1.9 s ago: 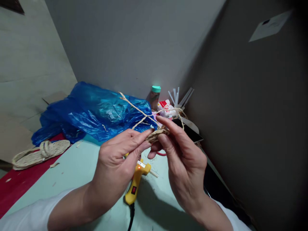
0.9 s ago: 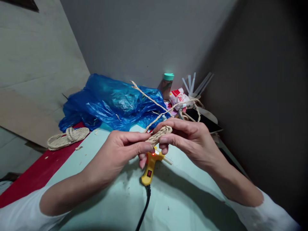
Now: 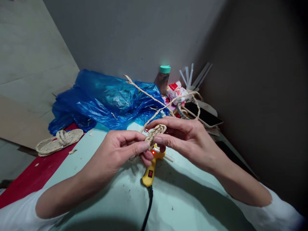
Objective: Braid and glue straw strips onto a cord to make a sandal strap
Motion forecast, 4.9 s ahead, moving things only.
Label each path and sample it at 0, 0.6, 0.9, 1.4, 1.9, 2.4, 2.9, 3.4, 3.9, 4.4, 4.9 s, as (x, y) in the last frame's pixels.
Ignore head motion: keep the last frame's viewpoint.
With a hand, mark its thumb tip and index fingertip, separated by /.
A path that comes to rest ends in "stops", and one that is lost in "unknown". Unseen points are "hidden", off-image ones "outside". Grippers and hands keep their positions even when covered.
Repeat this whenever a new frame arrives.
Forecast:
braided straw bundle: (154, 135) (155, 134) (158, 135) (150, 144) (140, 144) (147, 137) (145, 141) (145, 142) (159, 123) (155, 123) (158, 128)
long twisted straw cord: (151, 119) (154, 114) (161, 110) (157, 114) (155, 117) (156, 116) (154, 117) (155, 115) (166, 106) (166, 105) (153, 117)
left hand: (152, 143)/(155, 153) (152, 136)/(153, 133) (160, 132)/(163, 125) (159, 138)/(157, 137) (151, 135)/(148, 135) (149, 124)/(147, 121) (147, 123)/(148, 121) (152, 129)/(152, 128) (160, 130)/(162, 124) (156, 128)/(163, 134) (157, 132)/(160, 142)
right hand: (154, 138)/(147, 132) (156, 136)/(150, 126) (154, 140)/(158, 121) (151, 144)/(152, 126) (166, 135)/(163, 142) (158, 144)/(151, 149) (146, 141)/(147, 149) (142, 148)/(141, 165) (155, 129)/(160, 148) (157, 126)/(157, 128) (163, 124)/(154, 112)

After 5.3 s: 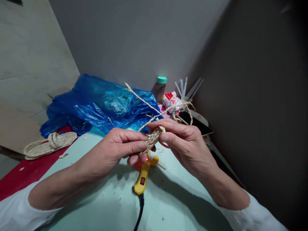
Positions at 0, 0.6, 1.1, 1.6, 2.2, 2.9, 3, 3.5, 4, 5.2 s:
braided straw bundle: (153, 138) (153, 138) (153, 138) (154, 139) (157, 140) (159, 139) (157, 141) (154, 137) (157, 141) (159, 147)
long twisted straw cord: (147, 123) (147, 123) (146, 124) (146, 126) (144, 125) (142, 123) (141, 123) (137, 121) (144, 121) (153, 126)
left hand: (153, 144)/(152, 157) (152, 145)/(154, 157) (150, 144)/(151, 156) (155, 144)/(157, 152) (152, 147)/(155, 159) (154, 148)/(152, 168) (152, 150)/(152, 165) (137, 146)/(155, 135) (141, 149)/(156, 133) (156, 151)/(155, 164)
right hand: (157, 133)/(149, 128) (159, 132)/(149, 128) (157, 132)/(148, 130) (154, 140)/(153, 129) (159, 136)/(158, 127) (158, 137)/(156, 128) (158, 138)/(155, 129) (155, 139)/(153, 129) (162, 141)/(155, 132) (167, 141)/(160, 142)

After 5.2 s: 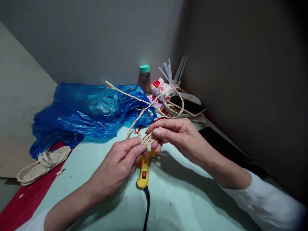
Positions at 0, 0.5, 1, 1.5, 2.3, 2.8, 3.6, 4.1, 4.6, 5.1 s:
braided straw bundle: (149, 139) (112, 112) (111, 113) (146, 134) (151, 145) (142, 167) (143, 150) (148, 145) (142, 141) (148, 139)
long twisted straw cord: (137, 119) (131, 121) (132, 119) (134, 120) (132, 118) (104, 125) (113, 123) stops
short straw scrap: (191, 128) (191, 128) (191, 128) (191, 128) (191, 128) (191, 128) (191, 128) (188, 127) (185, 126) (168, 139)
left hand: (147, 144)/(149, 157) (116, 119)/(116, 131) (113, 119)/(116, 132) (143, 141)/(142, 157) (132, 129)/(134, 140) (80, 137)/(84, 146) (146, 142)/(146, 135) (153, 137)/(151, 137) (145, 131)/(143, 131) (149, 134)/(145, 133)
right hand: (153, 131)/(147, 135) (158, 118)/(148, 123) (152, 126)/(144, 132) (152, 129)/(147, 125) (150, 131)/(147, 129) (136, 164)/(136, 159) (144, 144)/(139, 143) (193, 126)/(190, 127) (189, 126)/(187, 131) (172, 145)/(168, 143)

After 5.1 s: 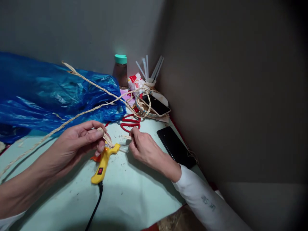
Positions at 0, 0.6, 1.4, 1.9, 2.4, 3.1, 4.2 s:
braided straw bundle: (106, 137) (113, 131) (106, 120) (109, 121) (109, 122) (98, 114) (67, 101)
short straw scrap: (127, 137) (150, 132) (155, 133) stops
left hand: (106, 133)/(105, 131) (112, 122)/(112, 124) (107, 109)/(108, 112) (109, 111)/(111, 114) (112, 111)/(112, 115) (99, 103)/(101, 106) (66, 88)/(71, 89)
right hand: (133, 142)/(130, 140) (154, 125)/(153, 128) (149, 107)/(156, 100) (150, 106)/(149, 103) (147, 103)/(145, 105) (153, 102)/(151, 106) (155, 99)/(154, 99)

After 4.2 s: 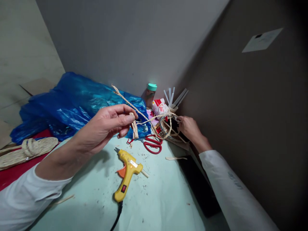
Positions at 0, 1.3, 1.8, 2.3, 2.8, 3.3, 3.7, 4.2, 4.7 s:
braided straw bundle: (134, 126) (113, 106) (117, 110) (120, 115) (138, 135) (142, 154) (125, 167) (131, 169) (127, 175)
twisted straw strip: hidden hidden hidden (183, 108) (163, 131) (159, 149) (160, 159) (155, 153) (155, 153)
left hand: (138, 118)/(137, 117) (119, 101)/(118, 98) (120, 105)/(120, 101) (123, 109)/(123, 104) (143, 124)/(142, 125) (149, 140)/(150, 142) (132, 153)/(133, 153) (131, 159)/(131, 157) (129, 173)/(129, 175)

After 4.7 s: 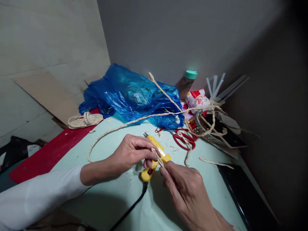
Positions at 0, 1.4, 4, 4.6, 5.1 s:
braided straw bundle: (158, 158) (144, 132) (119, 48) (170, 104) (182, 112)
red-handled scissors: (183, 138) (183, 138) (183, 138) (182, 138) (205, 148)
left hand: (160, 156)/(160, 158) (149, 132)/(149, 134) (119, 49)/(121, 63) (169, 102)/(169, 107) (185, 112)/(182, 115)
right hand: (165, 170)/(168, 187) (200, 139)/(196, 155) (198, 140)/(191, 139) (188, 144)/(186, 140) (193, 147)/(195, 134)

